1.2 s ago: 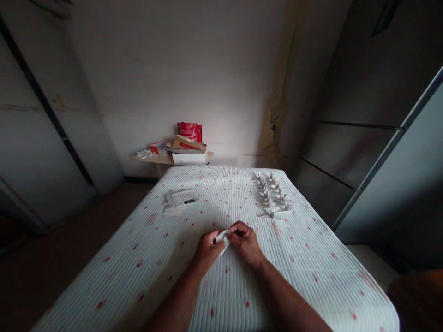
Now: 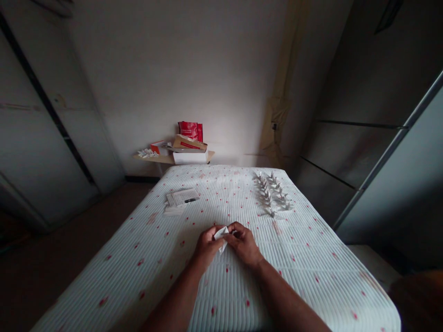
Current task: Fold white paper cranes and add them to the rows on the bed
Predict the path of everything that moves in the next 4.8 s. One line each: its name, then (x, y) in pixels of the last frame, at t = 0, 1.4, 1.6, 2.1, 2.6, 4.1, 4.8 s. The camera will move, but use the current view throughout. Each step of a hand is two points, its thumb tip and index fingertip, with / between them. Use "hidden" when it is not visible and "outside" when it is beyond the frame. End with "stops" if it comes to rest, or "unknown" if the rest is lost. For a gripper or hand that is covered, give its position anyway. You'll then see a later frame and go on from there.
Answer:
left hand: (226, 239)/(228, 230) (226, 231)/(225, 234) (224, 231)/(224, 234) (227, 237)/(226, 237) (226, 239)/(224, 235) (222, 234)/(220, 222) (221, 247)/(226, 233)
right hand: (225, 236)/(228, 236) (227, 233)/(229, 236) (227, 233)/(228, 237) (229, 231)/(232, 237) (227, 234)/(228, 237) (232, 232)/(227, 227) (231, 237)/(228, 236)

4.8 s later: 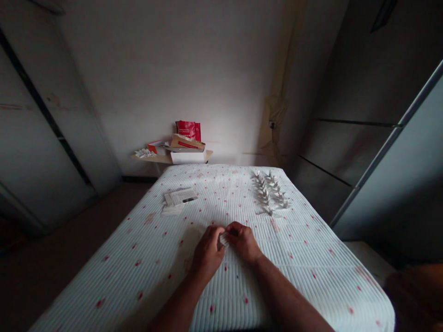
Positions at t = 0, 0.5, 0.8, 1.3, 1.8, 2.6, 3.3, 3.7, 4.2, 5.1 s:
left hand: (219, 246)/(225, 232) (221, 252)/(226, 243) (218, 252)/(225, 242) (212, 249)/(225, 243) (211, 246)/(225, 242) (214, 246)/(223, 245) (220, 250)/(225, 244) (219, 251)/(224, 244) (219, 252)/(224, 243) (218, 260)/(223, 262)
right hand: (229, 236)/(226, 234) (229, 238)/(226, 242) (230, 242)/(225, 246) (228, 254)/(223, 255) (228, 253)/(220, 250) (226, 260)/(223, 261) (234, 235)/(228, 231) (229, 241)/(226, 234) (234, 239)/(226, 234) (224, 250)/(221, 243)

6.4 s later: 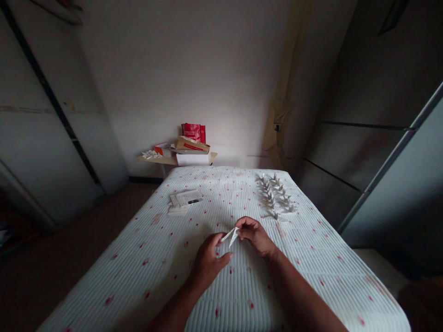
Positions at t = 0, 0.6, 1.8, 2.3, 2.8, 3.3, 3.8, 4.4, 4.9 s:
left hand: (228, 254)/(227, 237) (236, 237)/(234, 229) (232, 241)/(235, 229) (227, 236)/(227, 224) (229, 240)/(230, 229) (228, 238)/(226, 235) (225, 238)/(227, 231) (224, 236)/(225, 227) (224, 236)/(225, 225)

